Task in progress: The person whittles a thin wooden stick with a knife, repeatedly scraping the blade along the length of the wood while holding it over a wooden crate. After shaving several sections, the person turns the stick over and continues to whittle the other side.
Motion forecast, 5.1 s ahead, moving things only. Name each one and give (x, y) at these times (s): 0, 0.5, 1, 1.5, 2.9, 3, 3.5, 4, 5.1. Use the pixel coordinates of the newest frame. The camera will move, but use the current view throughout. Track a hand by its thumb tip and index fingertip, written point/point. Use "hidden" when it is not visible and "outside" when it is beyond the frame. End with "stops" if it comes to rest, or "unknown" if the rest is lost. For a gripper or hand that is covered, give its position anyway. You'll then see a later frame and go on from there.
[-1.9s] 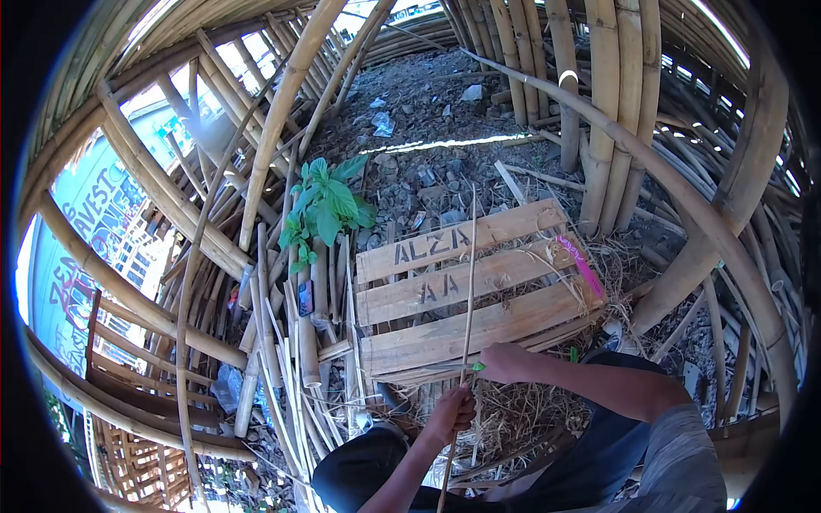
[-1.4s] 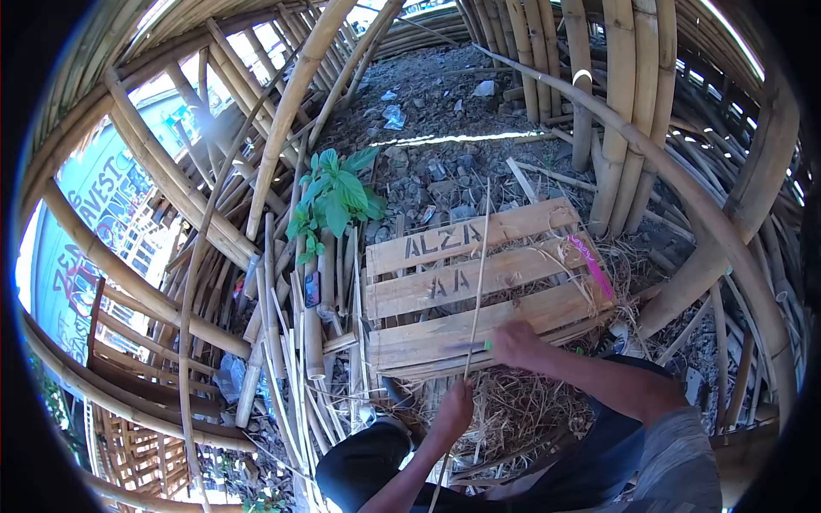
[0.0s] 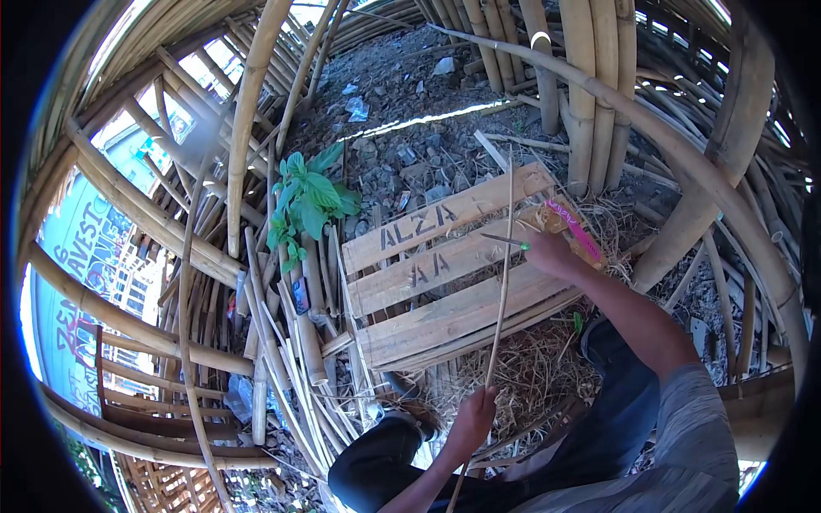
thin bamboo stick: (498, 336) (476, 355) (465, 390) (475, 392) (471, 382) (471, 382) (465, 381) (463, 382) (471, 383)
green-handled knife: (520, 245) (488, 308) (486, 290) (483, 305) (484, 309) (483, 330) (478, 326) (475, 342) (480, 331)
left hand: (491, 390)/(490, 405) (471, 398)/(476, 417) (467, 460)/(470, 476) (479, 464)/(485, 479) unknown
right hand: (527, 252)/(534, 251) (505, 314)/(511, 307) (503, 294)/(510, 295) (499, 311)/(505, 313) (496, 310)/(504, 307) (498, 329)/(506, 325) (495, 326)/(500, 324) (492, 339)/(498, 337) (501, 332)/(505, 327)

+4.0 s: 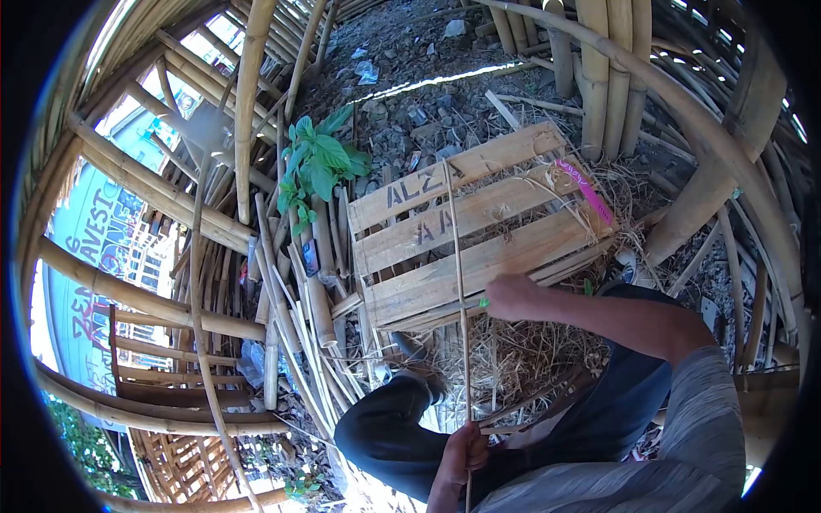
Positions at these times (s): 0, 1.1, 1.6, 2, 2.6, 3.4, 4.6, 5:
thin bamboo stick: (466, 344) (474, 346) (477, 346) (479, 347) (478, 355) (476, 373) (483, 385) (476, 389)
green-handled knife: (480, 303) (485, 292) (484, 302) (490, 292) (494, 264) (494, 269) (506, 274) (504, 289)
left hand: (466, 420)/(470, 440) (470, 427)/(473, 448) (474, 435)/(477, 453) (475, 436)/(479, 454) (473, 442)/(476, 462) (466, 482)/(467, 496) (464, 507)/outside (454, 504)/outside
right hand: (497, 301)/(504, 299) (507, 293)/(511, 289) (501, 302)/(508, 299) (511, 294)/(515, 292) (512, 271)/(516, 271) (512, 273)/(517, 273) (524, 279)/(528, 277) (521, 291)/(528, 290)

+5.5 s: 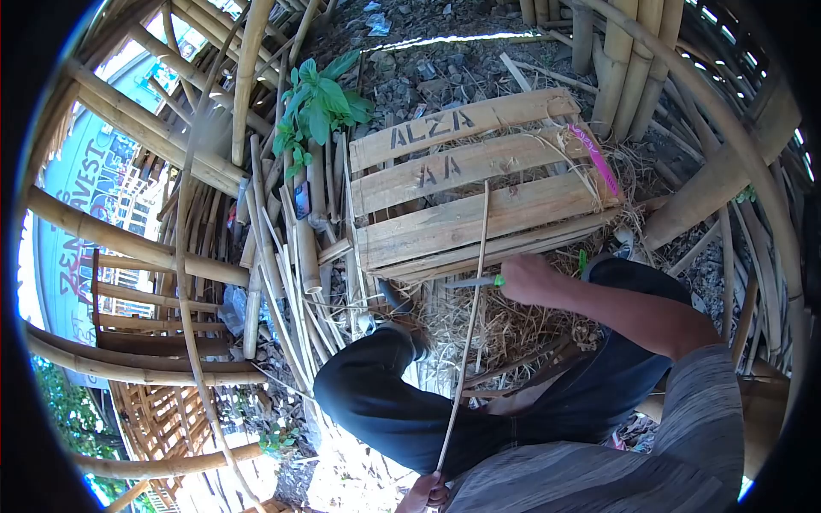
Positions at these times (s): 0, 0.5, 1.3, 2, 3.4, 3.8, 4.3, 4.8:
thin bamboo stick: (467, 346) (463, 352) (459, 348) (457, 367) (471, 254) (469, 264) stops
green-handled knife: (494, 281) (486, 291) (488, 299) (492, 273) (537, 178) (493, 262) (497, 245) (482, 263)
left hand: (434, 471)/(435, 487) (429, 475)/(430, 491) (434, 477)/(438, 486) (429, 490)/(432, 502) (468, 261)/(473, 271) (463, 266)/(473, 278) (466, 278)/(473, 296) (469, 280)/(474, 297)
right hand: (510, 280)/(517, 277) (503, 289)/(508, 286) (513, 301)/(518, 301) (510, 284)/(515, 284) (519, 187)/(537, 202) (494, 275)/(507, 270) (497, 248)/(510, 246) (493, 265)/(502, 259)

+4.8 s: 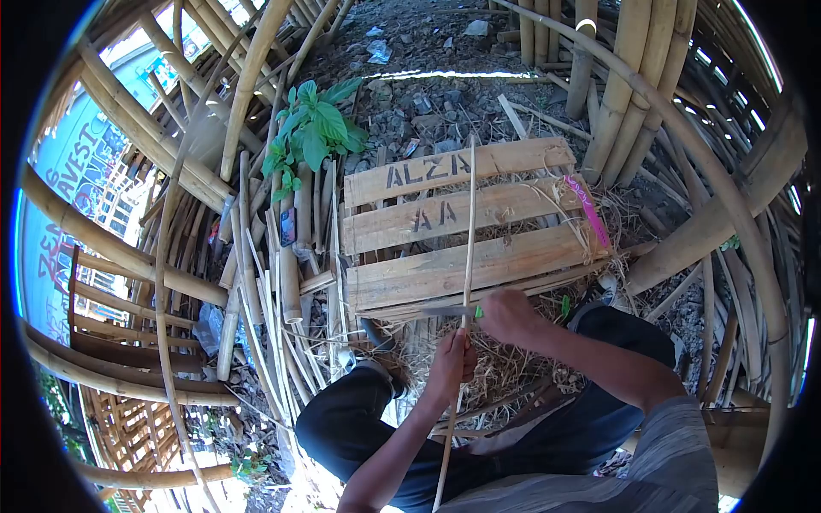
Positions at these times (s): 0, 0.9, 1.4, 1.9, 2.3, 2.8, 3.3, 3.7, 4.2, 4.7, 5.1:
green-handled knife: (473, 312) (474, 290) (580, 189) (470, 326) (479, 303) (478, 299) (472, 295) (513, 259) (481, 297) (480, 306) (490, 280)
left hand: (461, 330)/(466, 347) (466, 320)/(462, 330) (452, 339)/(455, 355) (466, 336)/(466, 349) (467, 341)/(470, 354) (463, 337)/(463, 349) (463, 334)/(463, 346) (468, 343)/(471, 355) (464, 337)/(468, 354) (467, 346)/(464, 362) (472, 351)/(465, 365)
right hand: (484, 314)/(493, 309) (488, 290)/(494, 291) (576, 198)/(585, 208) (480, 333)/(487, 326) (493, 302)/(500, 299) (494, 312)/(503, 309) (487, 303)/(495, 303) (522, 265)/(532, 264) (496, 306)/(502, 300) (490, 313)/(498, 309) (500, 288)/(507, 292)

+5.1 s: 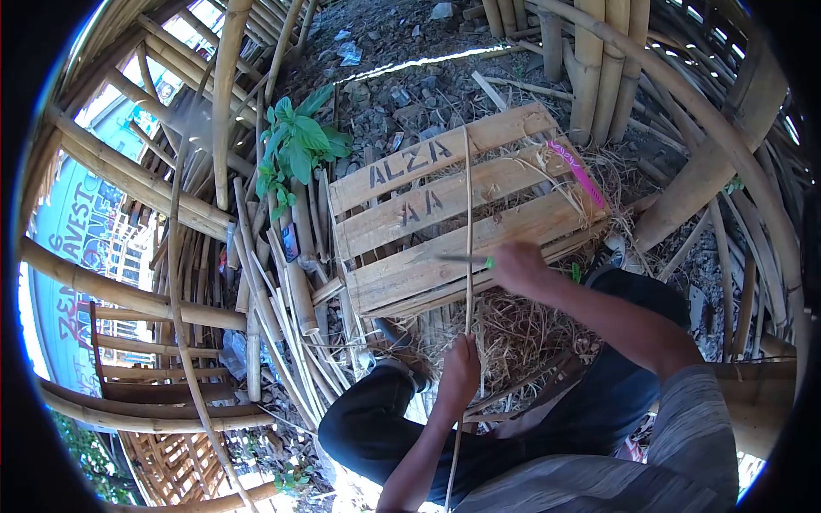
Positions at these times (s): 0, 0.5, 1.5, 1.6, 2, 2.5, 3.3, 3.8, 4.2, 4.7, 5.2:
thin bamboo stick: (468, 321) (470, 315) (465, 318) (467, 316) (473, 311) (477, 337) (481, 369) (461, 373) (475, 374) (480, 380) (470, 375)
green-handled knife: (485, 262) (474, 293) (493, 245) (494, 248) (493, 259) (490, 294) (499, 282) (496, 280) (516, 263) (501, 299) (493, 272)
left hand: (475, 337)/(470, 352) (474, 331)/(471, 343) (469, 344)/(463, 351) (470, 343)/(467, 352) (474, 347)/(469, 356) (473, 401)/(474, 412) (477, 452)/(477, 461) (444, 482)/(447, 481) (455, 486)/(454, 486) (465, 485)/(456, 479) (455, 487)/(454, 486)
right hand: (497, 268)/(505, 271) (490, 293)/(496, 290) (506, 264)/(514, 263) (508, 256)/(515, 256) (509, 264)/(516, 262) (503, 292)/(511, 290) (515, 287)/(522, 286) (513, 285)/(519, 282) (527, 274)/(534, 273) (517, 297)/(525, 296) (505, 278)/(504, 265)

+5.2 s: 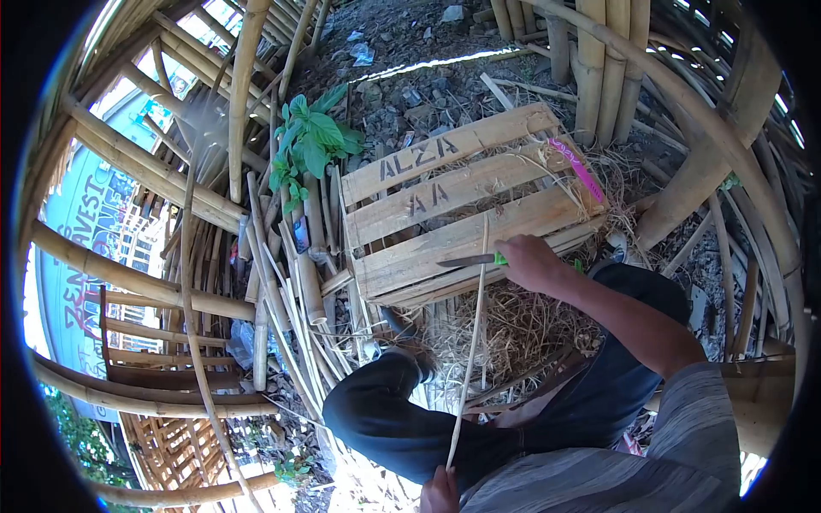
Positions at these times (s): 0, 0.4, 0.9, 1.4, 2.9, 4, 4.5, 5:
thin bamboo stick: (471, 359) (411, 354) (350, 114) (398, 92) (467, 252) (464, 249) (481, 246) (476, 246)
green-handled knife: (494, 259) (493, 277) (516, 210) (501, 242) (477, 281) (473, 281) (482, 262) (499, 231)
left hand: (451, 471)/(451, 471) (371, 394)/(360, 402) (406, 265)/(399, 257) (518, 333)/(510, 325) (470, 290)/(472, 308) (470, 308)/(462, 320) (480, 319)/(472, 329) (475, 316)/(470, 331)
right hand: (506, 265)/(504, 253) (497, 283)/(487, 272) (499, 212)/(501, 231) (483, 241)/(484, 256) (482, 287)/(490, 277) (482, 288)/(493, 283) (494, 261)/(503, 258) (505, 244)/(514, 242)

